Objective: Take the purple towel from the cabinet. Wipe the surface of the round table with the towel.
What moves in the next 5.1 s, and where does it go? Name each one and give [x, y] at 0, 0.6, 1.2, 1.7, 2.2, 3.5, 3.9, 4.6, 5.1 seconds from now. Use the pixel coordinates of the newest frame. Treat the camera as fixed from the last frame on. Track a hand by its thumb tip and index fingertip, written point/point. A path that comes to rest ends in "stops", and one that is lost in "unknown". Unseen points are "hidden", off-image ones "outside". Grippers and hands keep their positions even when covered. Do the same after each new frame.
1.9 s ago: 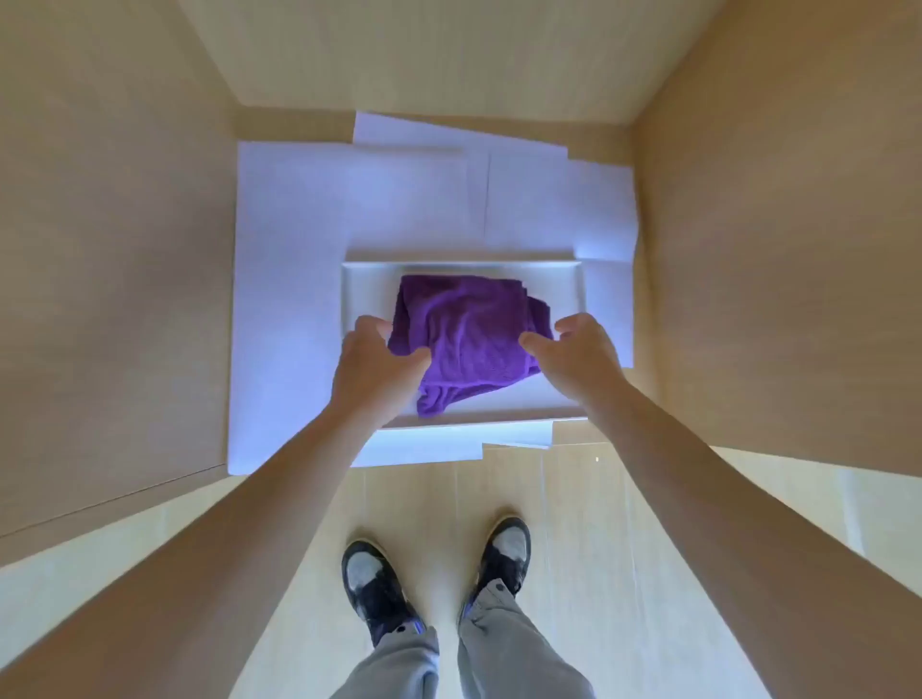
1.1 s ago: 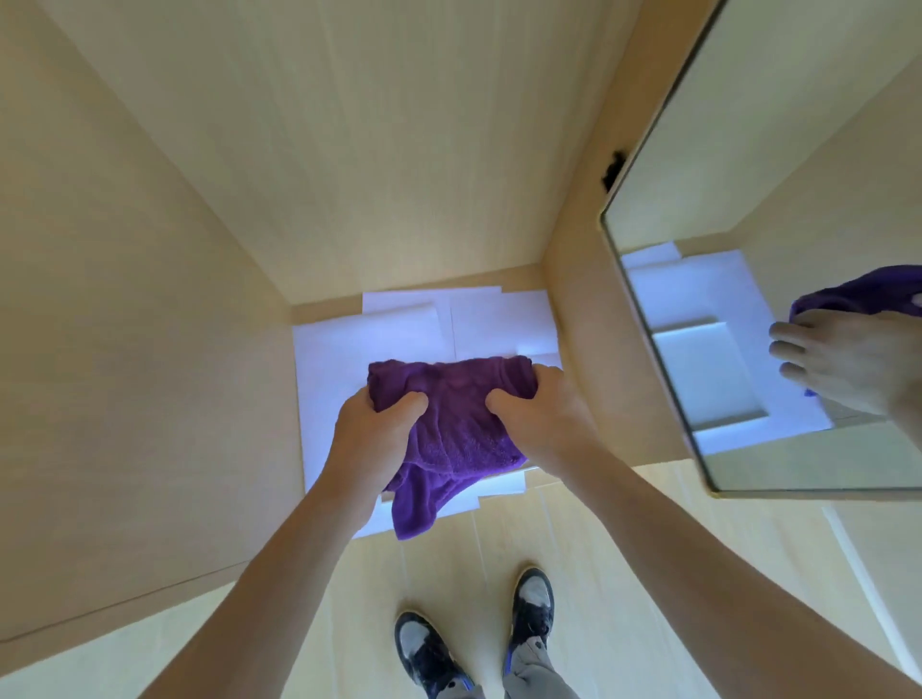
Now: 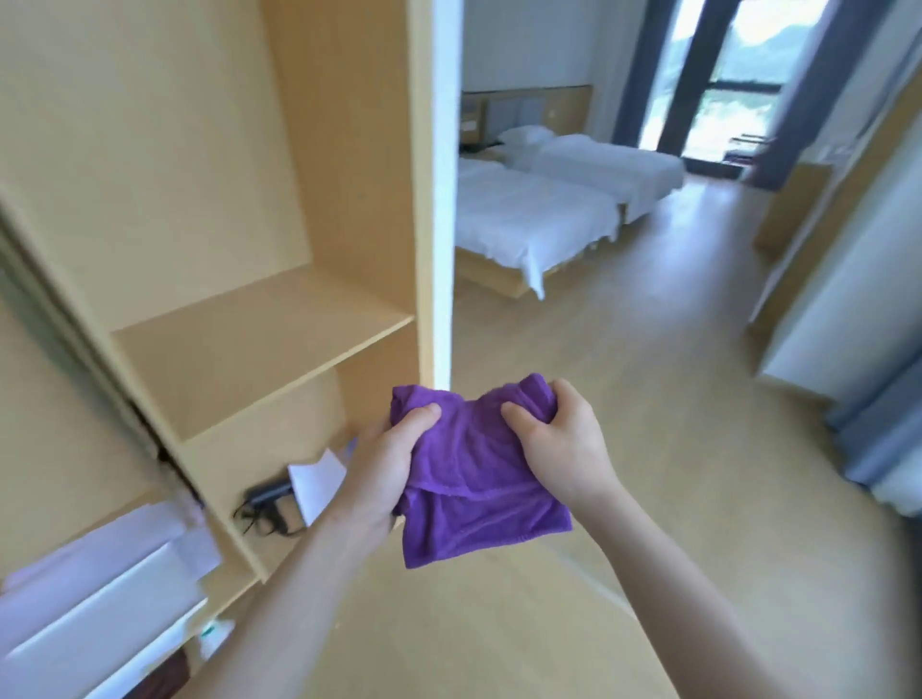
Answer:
purple towel: [475, 470] [634, 334] [645, 264] [564, 222] [538, 181] [449, 139] [438, 137] [390, 142] [357, 147]
left hand: [440, 412]/[454, 415] [618, 296]/[616, 306] [620, 234]/[623, 244] [541, 206]/[544, 206] [523, 165]/[524, 168] [443, 131]/[441, 132] [432, 131]/[431, 133] [381, 139]/[380, 139] [345, 149]/[346, 150]
right hand: [512, 400]/[536, 416] [665, 304]/[677, 317] [663, 247]/[669, 259] [573, 214]/[579, 218] [546, 169]/[549, 171] [453, 138]/[453, 140] [436, 129]/[431, 133] [397, 141]/[394, 141] [361, 141]/[357, 140]

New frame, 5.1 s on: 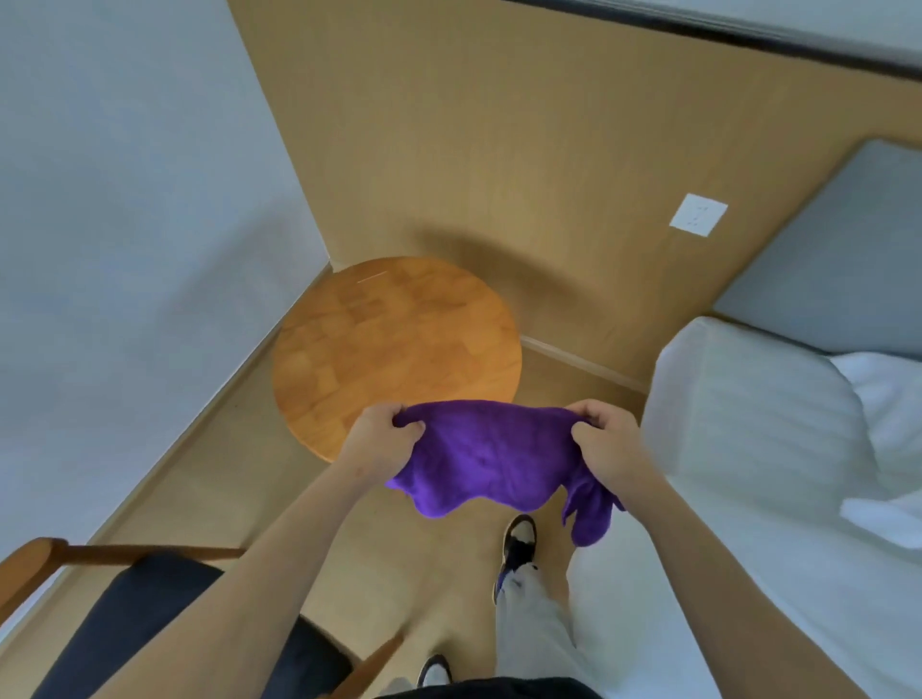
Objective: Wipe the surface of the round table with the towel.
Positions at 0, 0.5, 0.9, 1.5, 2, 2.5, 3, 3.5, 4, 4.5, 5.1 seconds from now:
purple towel: [498, 455] [505, 315] [460, 340] [460, 356] [477, 333] [485, 344] [469, 356] [462, 349] [461, 344] [471, 341] [456, 342]
left hand: [415, 424]/[419, 431] [438, 322]/[451, 313] [427, 348]/[436, 330] [401, 349]/[394, 327] stops
right hand: [584, 440]/[554, 426] [534, 303]/[512, 295] [456, 390]/[443, 376] [417, 353]/[412, 331] [444, 318]/[441, 296] [461, 351]/[443, 330] [446, 360]/[426, 343] [419, 350]/[411, 327] [423, 329]/[424, 307] [442, 318]/[452, 296] [425, 326]/[426, 304]

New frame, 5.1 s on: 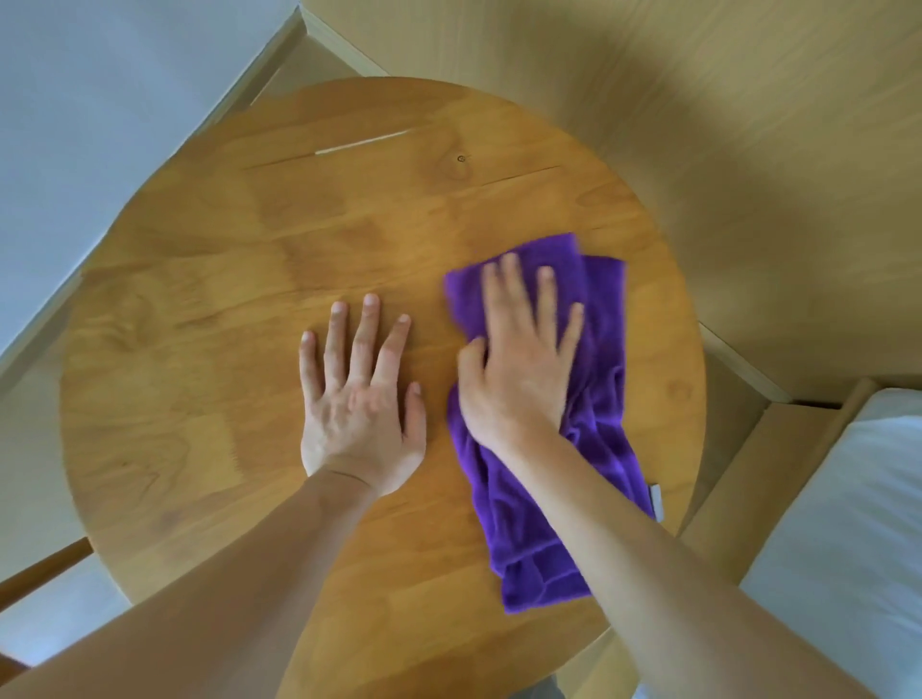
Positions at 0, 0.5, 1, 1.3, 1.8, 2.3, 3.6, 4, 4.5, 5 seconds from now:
purple towel: [555, 418] [602, 367] [588, 375] [522, 459] [523, 405] [564, 372] [569, 415] [591, 423] [601, 432] [544, 462]
right hand: [482, 344]/[494, 268] [582, 269]/[613, 210] [561, 293]/[574, 219] [467, 411]/[444, 330] [473, 335]/[487, 257] [549, 284]/[581, 216] [520, 340]/[558, 256] [571, 359]/[582, 270] [590, 374]/[592, 281] [518, 419]/[481, 334]

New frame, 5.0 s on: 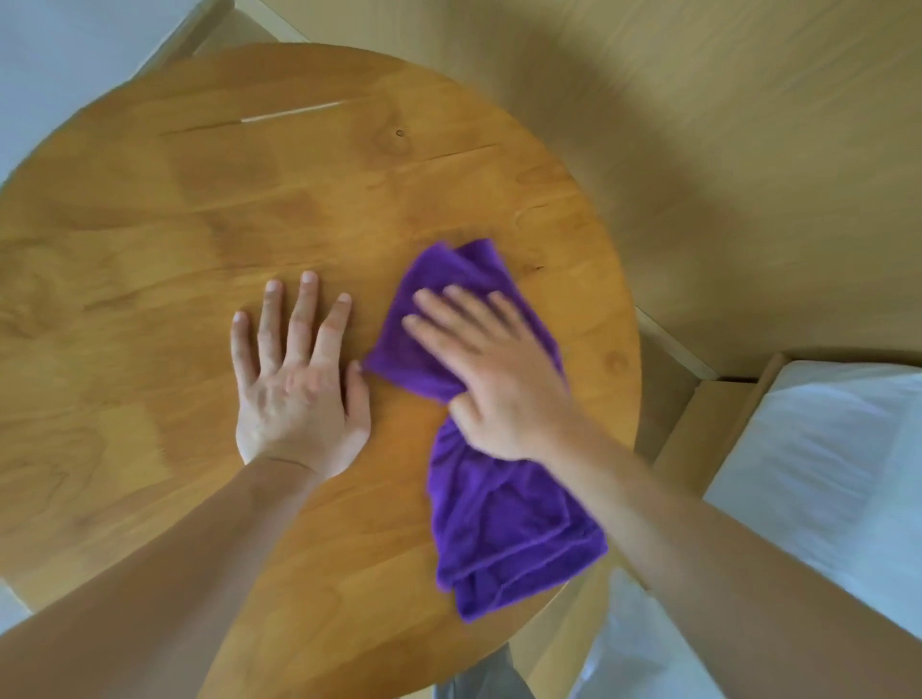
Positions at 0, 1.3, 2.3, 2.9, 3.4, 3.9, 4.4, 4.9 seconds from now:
purple towel: [490, 435] [547, 447] [480, 363] [497, 298] [458, 342] [439, 328] [416, 290] [423, 254]
left hand: [349, 366]/[333, 297] [348, 367]/[333, 296] [354, 375]/[335, 309] [357, 373]/[337, 305] [358, 377]/[338, 315] [360, 379]/[337, 315] [358, 380]/[339, 320] [353, 374]/[332, 320]
right hand: [463, 395]/[424, 311] [539, 394]/[559, 307] [435, 315]/[380, 233] [455, 229]/[404, 152] [399, 302]/[317, 229] [371, 323]/[312, 250] [320, 250]/[294, 172] [353, 182]/[361, 105]

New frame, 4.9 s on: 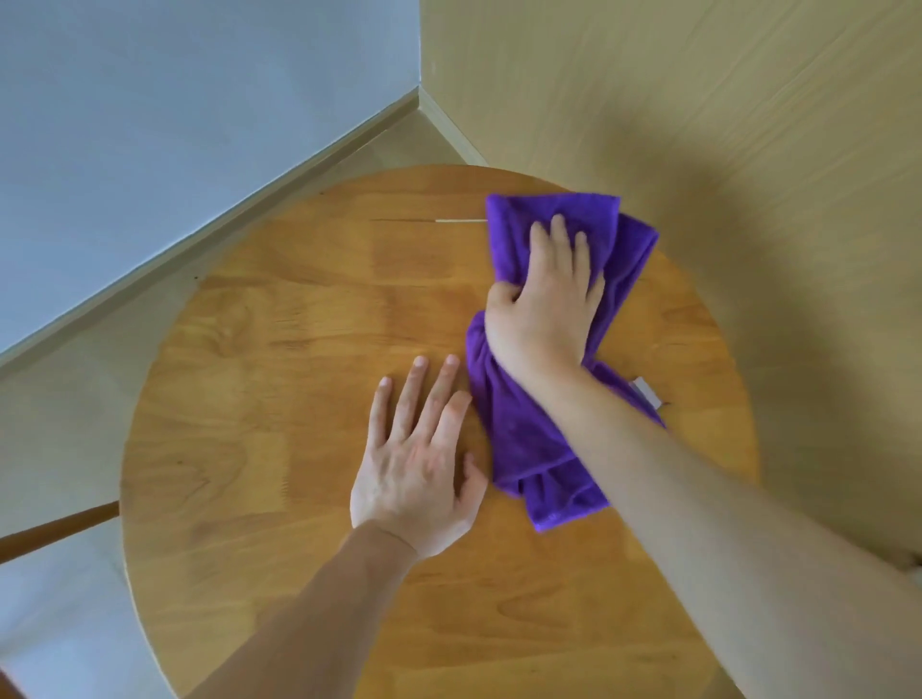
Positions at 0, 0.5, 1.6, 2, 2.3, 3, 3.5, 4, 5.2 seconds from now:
purple towel: [555, 360] [575, 352] [567, 316] [503, 409] [503, 312] [475, 385] [486, 372] [466, 297] [420, 343]
left hand: [465, 458]/[457, 400] [418, 427]/[371, 374] [407, 428]/[370, 379] [408, 434]/[375, 390] [407, 430]/[374, 383] [411, 428]/[366, 374] [411, 430]/[365, 369] [412, 429]/[362, 367] [415, 431]/[384, 403]
right hand: [511, 286]/[535, 225] [537, 260]/[537, 199] [540, 231]/[512, 177] [450, 404]/[369, 355] [455, 241]/[459, 170] [404, 380]/[337, 332] [430, 351]/[351, 301] [372, 262]/[345, 206] [341, 327]/[289, 300]

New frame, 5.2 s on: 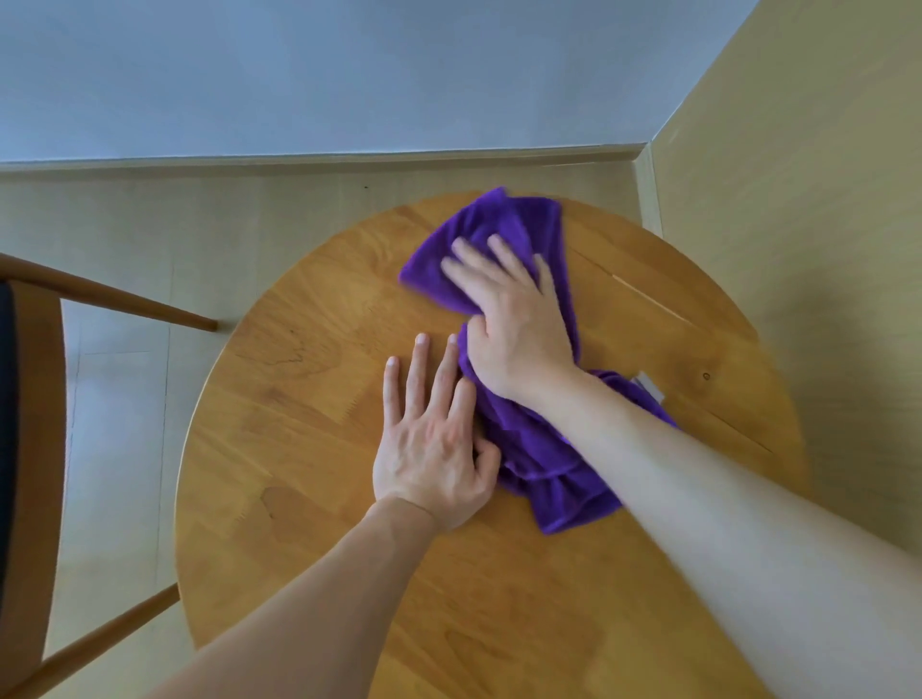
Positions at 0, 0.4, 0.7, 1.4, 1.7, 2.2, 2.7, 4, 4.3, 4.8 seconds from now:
purple towel: [530, 368] [582, 353] [544, 358] [585, 341] [555, 399] [574, 407] [563, 404] [506, 327] [493, 391] [446, 370]
left hand: [478, 437]/[466, 394] [477, 433]/[467, 362] [478, 435]/[468, 366] [479, 430]/[468, 359] [477, 433]/[467, 364] [473, 431]/[467, 360] [328, 397]/[314, 324] [324, 401]/[310, 327] [324, 403]/[310, 326] [293, 390]/[257, 324]
right hand: [479, 312]/[451, 262] [569, 272]/[585, 217] [512, 299]/[462, 250] [572, 260]/[559, 203] [514, 349]/[478, 288] [544, 347]/[552, 277] [498, 301]/[521, 251] [415, 301]/[415, 215] [436, 392]/[385, 325] [374, 397]/[322, 320]

